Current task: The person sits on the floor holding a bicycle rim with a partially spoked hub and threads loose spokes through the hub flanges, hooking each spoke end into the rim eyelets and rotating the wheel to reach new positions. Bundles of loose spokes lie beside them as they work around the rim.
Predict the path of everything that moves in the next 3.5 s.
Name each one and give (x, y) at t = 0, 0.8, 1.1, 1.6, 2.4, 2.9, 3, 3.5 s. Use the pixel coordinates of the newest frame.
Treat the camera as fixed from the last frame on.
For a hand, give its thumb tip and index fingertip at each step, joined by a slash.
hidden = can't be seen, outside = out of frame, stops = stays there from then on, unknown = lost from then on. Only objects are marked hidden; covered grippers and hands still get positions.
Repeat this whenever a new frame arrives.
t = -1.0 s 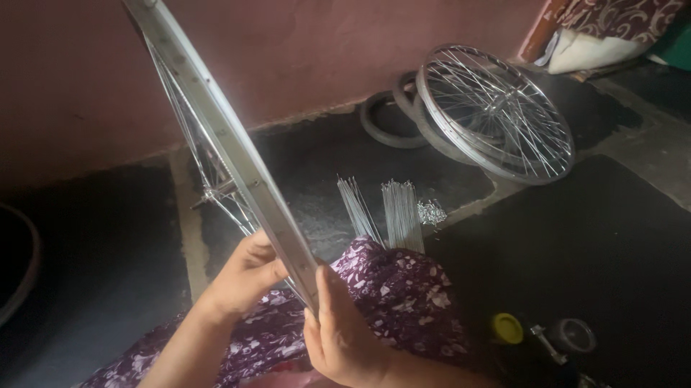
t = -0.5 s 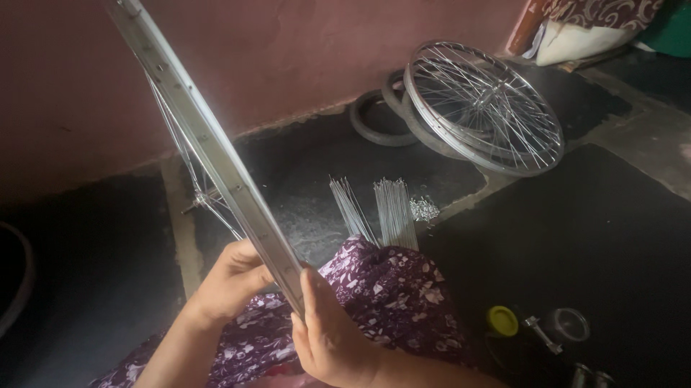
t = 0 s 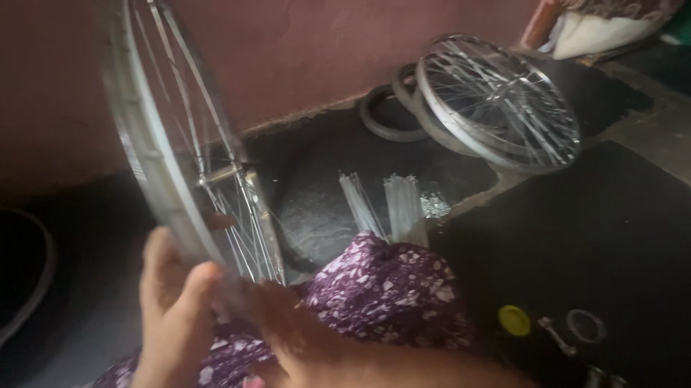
silver partially spoked bicycle wheel: (200, 162) (206, 167) (214, 149) (218, 151) (211, 164) (214, 166) (218, 168) (220, 163)
left hand: (211, 262)/(205, 228) (142, 289)/(129, 239) (139, 219)/(129, 171) (162, 234)/(152, 186) (184, 272)/(170, 246) (183, 291)/(173, 259) (187, 293)/(175, 261) (216, 303)/(195, 281)
right hand: (258, 359)/(258, 290) (261, 201)/(266, 197) (267, 215)/(271, 201) (222, 190)/(208, 180) (196, 173)/(209, 171) (174, 169)/(167, 161) (166, 171)/(181, 165) (209, 150)/(209, 165)

